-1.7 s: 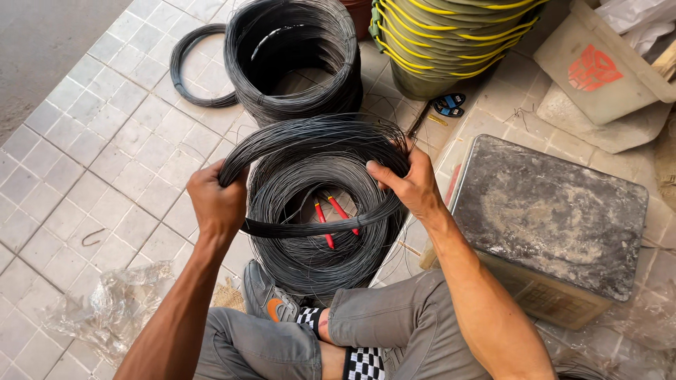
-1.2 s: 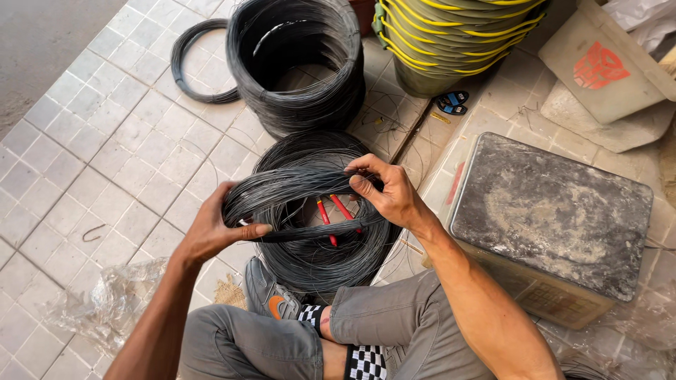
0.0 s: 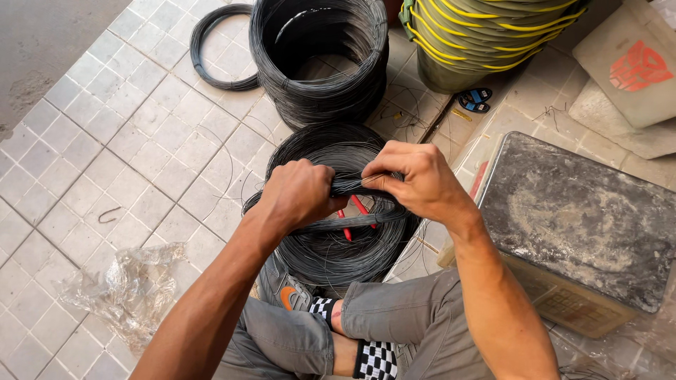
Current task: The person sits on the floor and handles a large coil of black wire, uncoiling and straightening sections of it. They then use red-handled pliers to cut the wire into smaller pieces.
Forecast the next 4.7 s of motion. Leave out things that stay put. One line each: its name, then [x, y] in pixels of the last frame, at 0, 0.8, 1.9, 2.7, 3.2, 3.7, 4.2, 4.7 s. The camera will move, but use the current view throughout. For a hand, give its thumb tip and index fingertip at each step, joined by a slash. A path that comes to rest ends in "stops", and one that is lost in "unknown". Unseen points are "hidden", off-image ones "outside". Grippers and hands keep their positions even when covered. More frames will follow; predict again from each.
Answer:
black wire coil bundle: [325, 201] [325, 205] [313, 203] [313, 198] [308, 195] [328, 196] [324, 201] [318, 194]
left hand: [348, 204]/[325, 191] [334, 210]/[335, 169] [328, 187]/[314, 192] [326, 190]/[323, 183] [324, 192]/[315, 179] [337, 188]/[328, 181] [330, 186]/[320, 177] [348, 164]/[331, 179]
right hand: [359, 177]/[360, 179] [376, 171]/[357, 162] [332, 189]/[330, 171] [335, 218]/[354, 230] [325, 218]/[342, 175] [352, 167]/[372, 145] [347, 178]/[372, 190] [346, 221]/[361, 233]

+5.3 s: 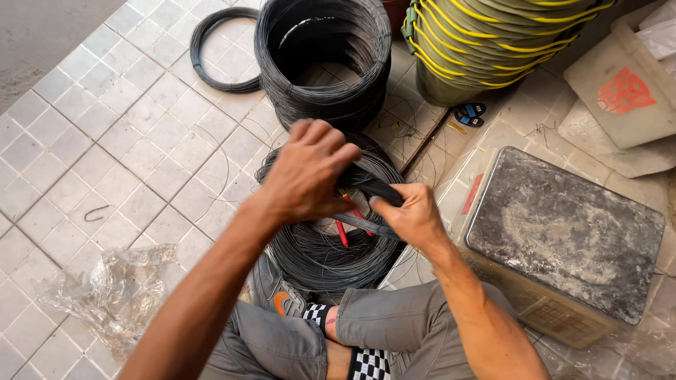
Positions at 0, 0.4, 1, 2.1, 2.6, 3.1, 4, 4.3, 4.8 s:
black wire coil bundle: [333, 194] [349, 204] [370, 198] [324, 212] [332, 194] [340, 188] [344, 179] [348, 171] [362, 160]
left hand: [356, 205]/[347, 161] [218, 86]/[264, 88] [334, 255]/[306, 253] [256, 107]/[258, 138] [289, 168]/[281, 132] [223, 206]/[260, 224] [204, 155]/[283, 168] [236, 130]/[261, 154] [269, 180]/[274, 160]
right hand: [375, 205]/[381, 217] [405, 200]/[426, 207] [421, 180]/[440, 192] [358, 270]/[390, 275] [410, 247]/[434, 248] [421, 184]/[447, 200] [424, 183]/[448, 199] [409, 181]/[424, 194] [431, 171]/[453, 190]

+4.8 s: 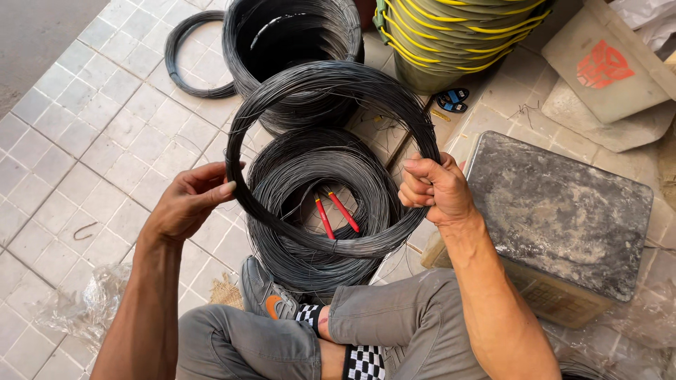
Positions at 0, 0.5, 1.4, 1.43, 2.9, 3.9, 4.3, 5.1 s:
black wire coil bundle: [333, 158] [328, 160] [312, 184] [312, 186] [296, 183] [322, 197] [325, 204] [310, 209]
left hand: [240, 187]/[245, 166] [242, 167]/[229, 162] [196, 249]/[242, 252] [211, 236]/[237, 246] [244, 170]/[211, 156] [338, 231]/[325, 211] [311, 244]/[302, 226] [279, 230]/[281, 215]
right hand: [405, 164]/[428, 182] [387, 174]/[409, 197] [391, 166]/[410, 190] [391, 164]/[406, 185] [342, 206]/[368, 227] [333, 201]/[329, 195] [356, 179]/[362, 179] [342, 195]/[352, 212]

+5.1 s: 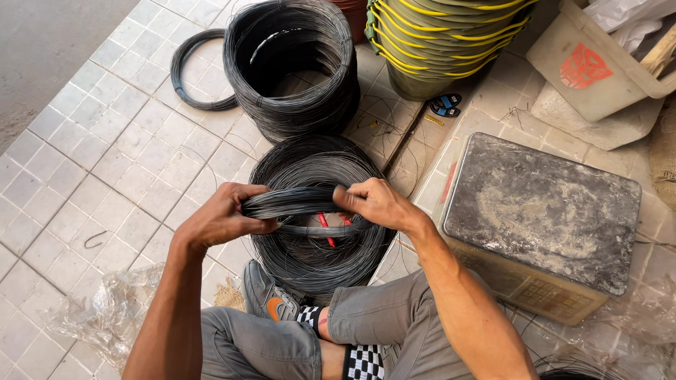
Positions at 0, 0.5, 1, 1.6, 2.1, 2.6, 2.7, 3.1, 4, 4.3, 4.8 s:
black wire coil bundle: [306, 211] [302, 208] [305, 211] [296, 213] [290, 214] [289, 213] [289, 213] [290, 214] [304, 194] [317, 196] [299, 212]
left hand: [276, 231]/[279, 217] [279, 223]/[267, 157] [288, 203]/[280, 192] [285, 201]/[272, 194] [289, 184]/[270, 194] [282, 185]/[264, 195] [283, 185]/[263, 196] [285, 182]/[268, 192] [343, 212]/[368, 233] [351, 229]/[360, 249] [368, 241]/[361, 262]
right hand: [336, 196]/[347, 213] [351, 228]/[317, 194] [325, 218]/[316, 189] [338, 184]/[355, 162] [313, 208]/[324, 222] [305, 223]/[318, 213] [306, 223]/[316, 211] [311, 214]/[317, 223] [323, 189]/[318, 193] [327, 191]/[328, 193] [309, 224]/[307, 217]

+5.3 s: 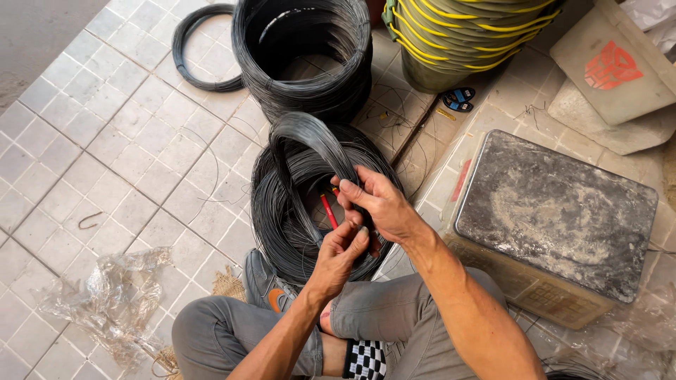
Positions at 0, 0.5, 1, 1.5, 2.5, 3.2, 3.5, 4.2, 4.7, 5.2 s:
black wire coil bundle: [322, 187] [325, 163] [330, 157] [326, 194] [310, 49] [272, 38] stops
left hand: [368, 232]/[375, 234] [288, 216]/[233, 206] [198, 209]/[256, 217] [229, 273]/[272, 331] [244, 89]/[213, 65] [202, 51]/[173, 61] [286, 214]/[254, 200] [302, 224]/[258, 209] [290, 227]/[253, 213] [289, 231]/[268, 218]
right hand: [342, 181]/[338, 184] [390, 198]/[391, 194] [424, 148]/[408, 144] [406, 137]/[392, 139] [417, 50]/[424, 36] [416, 48]/[431, 40] [364, 175]/[376, 142] [367, 197]/[387, 179] [379, 193]/[392, 175] [366, 197]/[375, 166]

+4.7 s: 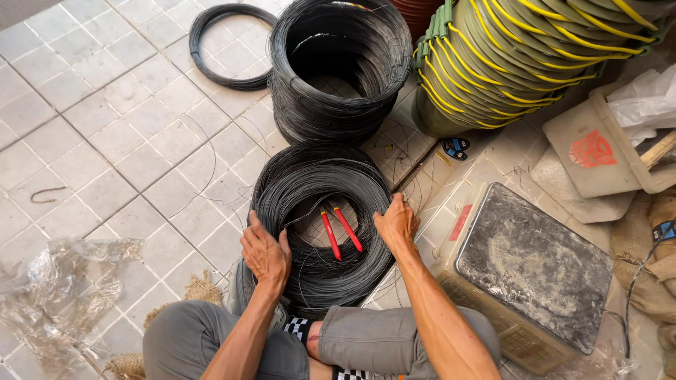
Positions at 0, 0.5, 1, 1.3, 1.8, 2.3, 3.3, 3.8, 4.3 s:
red-handled pliers: [336, 226] [336, 226] [336, 226] [336, 226] [332, 221] [338, 226] [331, 255] stops
left hand: [284, 234]/[250, 213] [280, 239]/[261, 221] [280, 238]/[258, 220] [278, 239]/[258, 219] [292, 273]/[285, 268] [317, 224]/[304, 213] [312, 217]/[313, 219] [311, 220]/[312, 224] [312, 218]/[310, 224]
right hand: [378, 216]/[392, 201] [366, 218]/[379, 190] [296, 328]/[297, 281] [306, 312]/[299, 274] [332, 239]/[337, 231] [347, 244]/[350, 229] [333, 284]/[326, 260] [327, 281]/[325, 262] [323, 266]/[327, 267]

